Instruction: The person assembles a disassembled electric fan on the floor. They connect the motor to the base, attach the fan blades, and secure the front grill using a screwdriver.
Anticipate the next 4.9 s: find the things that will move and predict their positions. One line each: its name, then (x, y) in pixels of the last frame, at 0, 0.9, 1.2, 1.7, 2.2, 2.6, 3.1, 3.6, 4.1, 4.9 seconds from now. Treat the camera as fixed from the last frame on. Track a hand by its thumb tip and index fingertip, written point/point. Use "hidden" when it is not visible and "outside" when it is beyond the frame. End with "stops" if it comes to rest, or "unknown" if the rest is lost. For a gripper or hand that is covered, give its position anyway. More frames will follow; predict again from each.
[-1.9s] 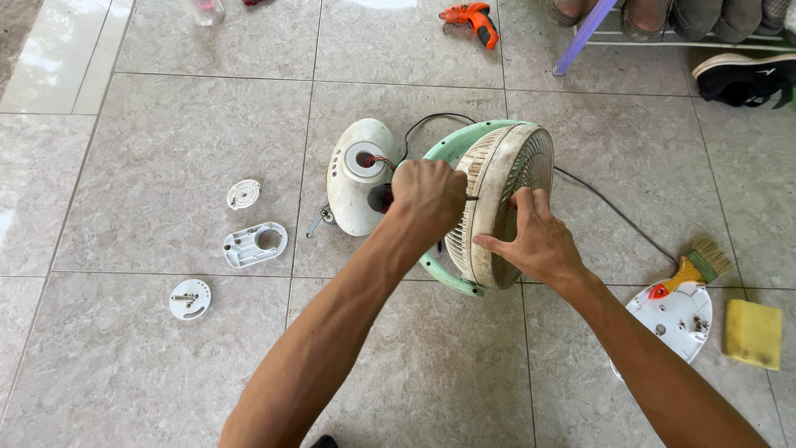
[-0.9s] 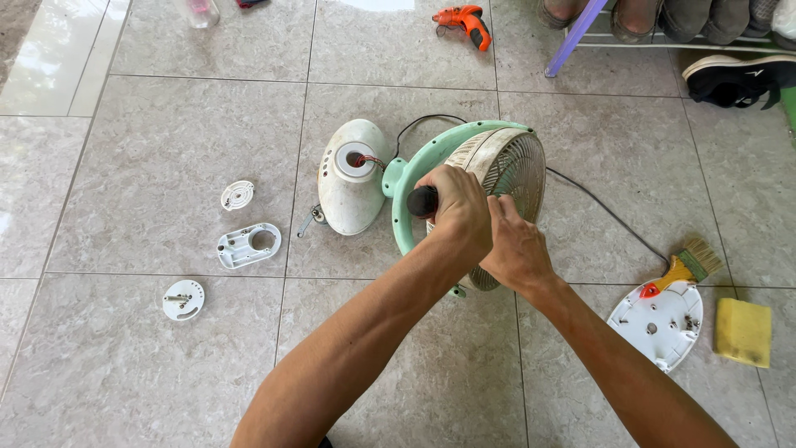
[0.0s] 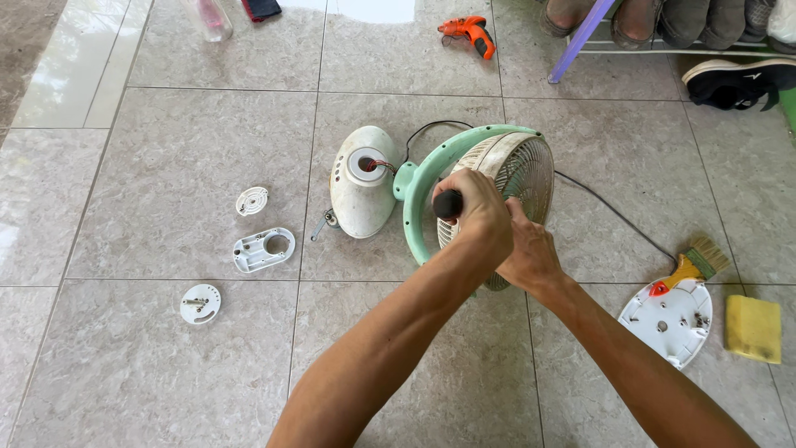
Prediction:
white and mint green electric fan: (479, 202) (480, 201) (473, 207) (463, 203) (469, 192) (467, 201) (463, 198) (463, 198) (465, 198) (479, 203)
screwdriver with black and red handle: (455, 205) (424, 196) (389, 189) (389, 196) (440, 194) (393, 186) (407, 201) (419, 198) (421, 235) (481, 221)
left hand: (458, 224)/(455, 191) (447, 208)/(444, 195) (423, 199)/(411, 203) (423, 197)/(415, 204) (455, 216)/(456, 181) (426, 191)/(415, 197) (428, 200)/(433, 204) (443, 193)/(442, 197) (437, 195)/(449, 207) (477, 190)/(479, 198)
right hand: (475, 250)/(496, 213) (467, 237)/(490, 207) (461, 234)/(490, 205) (459, 231)/(492, 204) (480, 239)/(497, 205) (462, 229)/(493, 201) (465, 228)/(495, 201) (476, 219)/(505, 195) (474, 219)/(492, 208) (472, 243)/(476, 229)

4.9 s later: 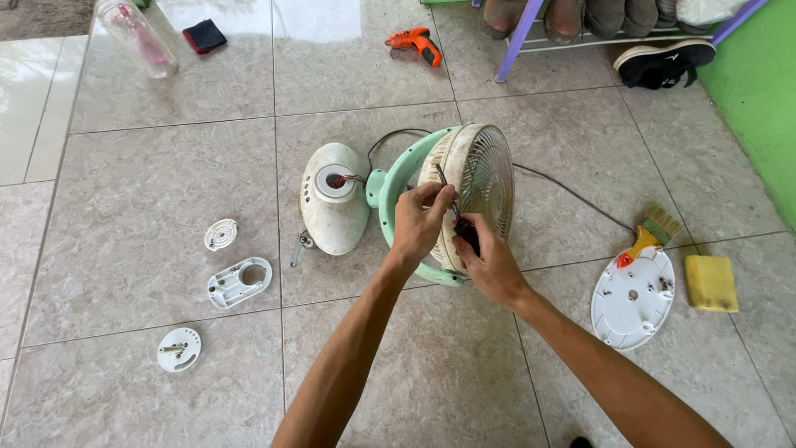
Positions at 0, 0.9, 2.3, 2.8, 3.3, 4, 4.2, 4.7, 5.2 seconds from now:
white and mint green electric fan: (455, 199) (449, 197) (485, 189) (487, 199) (487, 186) (481, 190) (479, 189) (476, 194) (476, 197)
screwdriver with black and red handle: (459, 217) (487, 234) (548, 225) (542, 217) (556, 204) (546, 232) (543, 232) (552, 222) (553, 225)
left hand: (452, 188)/(454, 195) (440, 212)/(409, 193) (480, 221)/(499, 153) (482, 231)/(507, 163) (501, 227)/(514, 155) (504, 182)/(519, 165) (496, 214)/(523, 172) (492, 222)/(526, 174) (500, 226)/(535, 188)
right hand: (454, 239)/(456, 224) (457, 259)/(490, 216) (524, 237)/(540, 208) (521, 226)/(534, 201) (537, 214)/(549, 196) (537, 229)/(542, 226) (536, 228)/(539, 240) (539, 214)/(540, 229) (543, 222)/(539, 234)

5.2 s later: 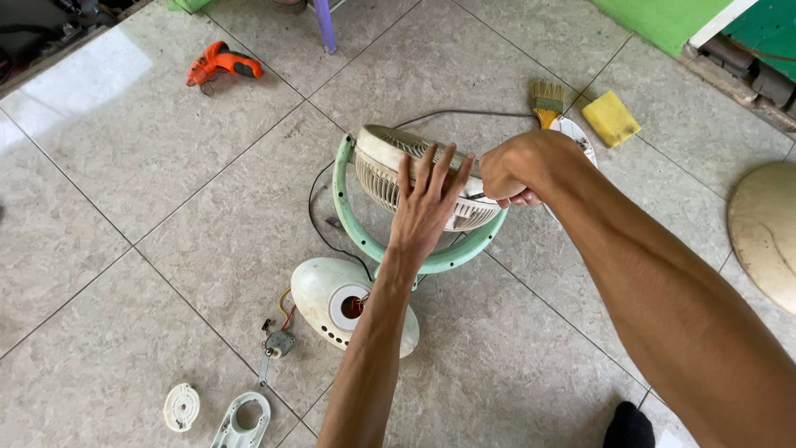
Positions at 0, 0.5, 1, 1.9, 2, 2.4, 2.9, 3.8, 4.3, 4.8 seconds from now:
white and mint green electric fan: (418, 195) (422, 192) (424, 188) (424, 182) (425, 180) (424, 182) (420, 181) (419, 189) (428, 188) (426, 187)
screwdriver with black and red handle: (522, 192) (525, 205) (515, 200) (539, 151) (540, 152) (533, 151) (529, 132) (516, 158) (503, 242) (486, 252)
left hand: (453, 204)/(473, 158) (455, 204)/(474, 169) (443, 182)/(451, 173) (452, 191)/(461, 175) (452, 191)/(461, 175) (452, 192)/(459, 173) (449, 192)/(459, 173) (449, 196)/(461, 179) (446, 190)/(458, 172) (445, 193)/(452, 172)
right hand: (512, 194)/(514, 207) (510, 212)/(514, 211) (499, 202)/(502, 203) (509, 168)/(528, 182) (508, 173)/(522, 186) (505, 172)/(519, 184) (497, 161)/(510, 174) (483, 177)/(482, 175) (481, 209)/(484, 209) (465, 212)/(464, 231)

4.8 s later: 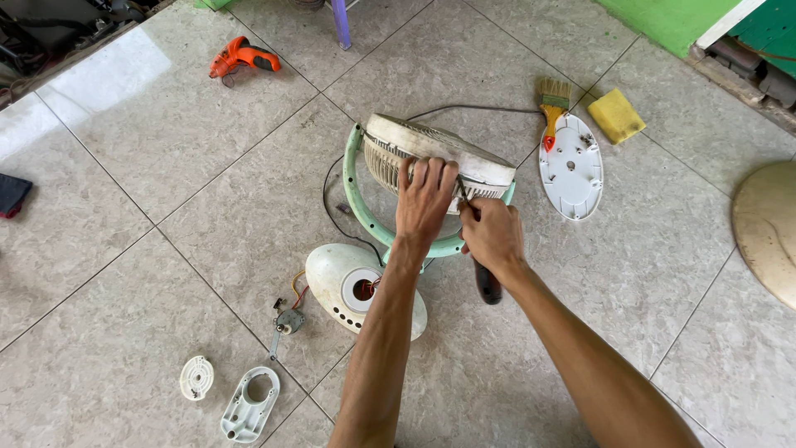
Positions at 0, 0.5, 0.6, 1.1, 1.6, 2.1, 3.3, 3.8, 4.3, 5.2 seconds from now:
white and mint green electric fan: (425, 184) (426, 182) (427, 182) (439, 178) (437, 178) (440, 175) (420, 181) (424, 181) (422, 184) (432, 178)
screwdriver with black and red handle: (480, 246) (482, 219) (487, 216) (569, 191) (550, 159) (544, 136) (514, 198) (513, 218) (468, 236) (515, 191)
left hand: (443, 191)/(450, 170) (442, 188)/(451, 170) (454, 195)/(450, 169) (449, 193)/(451, 164) (452, 195)/(454, 167) (452, 193)/(458, 173) (454, 204)/(456, 174) (438, 195)/(454, 176) (434, 199)/(448, 174) (451, 198)/(471, 170)
right hand: (461, 207)/(460, 226) (468, 211)/(468, 219) (474, 206)/(476, 217) (525, 187)/(531, 195) (506, 179)/(519, 176) (520, 157)/(515, 161) (494, 192)/(501, 204) (482, 188)/(477, 208) (469, 192)/(456, 209) (486, 188)/(488, 187)

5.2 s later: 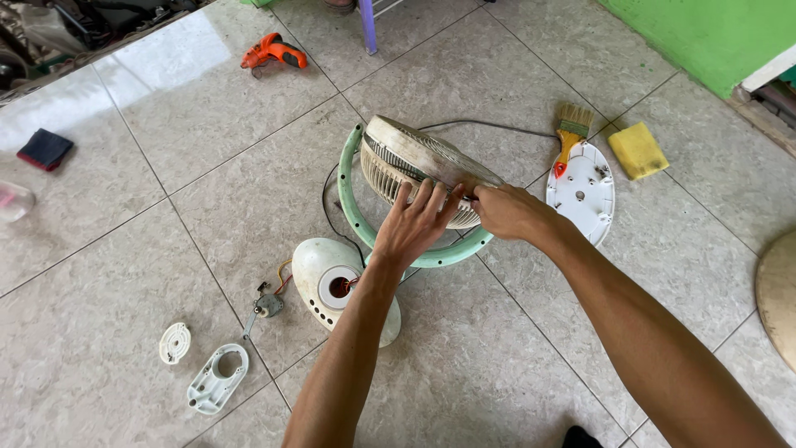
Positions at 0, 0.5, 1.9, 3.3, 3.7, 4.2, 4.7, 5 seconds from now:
screwdriver with black and red handle: (504, 212) (551, 194) (528, 158) (562, 168) (557, 158) (544, 135) (540, 134) (545, 138)
left hand: (438, 210)/(459, 185) (415, 199)/(440, 173) (422, 214)/(429, 165) (458, 195)/(467, 170) (447, 190)/(465, 169) (452, 198)/(467, 176) (458, 190)/(467, 176) (466, 190)/(473, 172)
right hand: (473, 204)/(478, 204) (527, 197)/(511, 201) (498, 174)/(493, 182) (521, 172)/(509, 170) (520, 168)/(502, 168) (520, 159)/(497, 164) (512, 159)/(497, 166) (522, 154)/(515, 162)

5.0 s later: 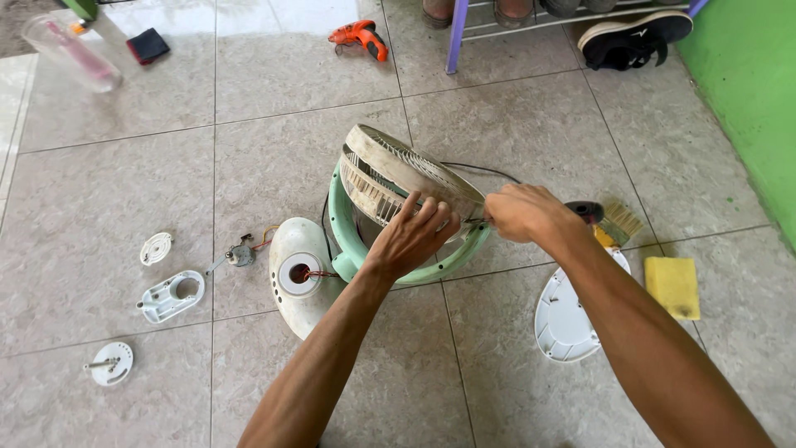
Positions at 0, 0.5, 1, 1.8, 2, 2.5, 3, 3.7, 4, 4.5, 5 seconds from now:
screwdriver with black and red handle: (540, 217) (519, 230) (546, 205) (532, 200) (540, 218) (524, 248) (515, 247) (533, 204) (533, 198) (526, 221) (495, 259)
left hand: (438, 231)/(449, 216) (446, 230)/(460, 210) (443, 230)/(452, 221) (455, 240)/(458, 238) (449, 239)/(456, 234) (451, 240)/(459, 226) (450, 234)/(469, 202) (449, 231)/(470, 201) (450, 230)/(470, 199) (446, 233)/(470, 202) (444, 235)/(452, 220)
right hand: (509, 222)/(501, 227) (490, 227)/(487, 224) (510, 211)/(490, 207) (505, 213)/(489, 218) (503, 224)/(487, 226) (494, 239)/(484, 231) (492, 240)/(485, 233) (498, 214)/(487, 213) (503, 210)/(491, 211) (492, 220)/(485, 221) (477, 236)/(467, 233)

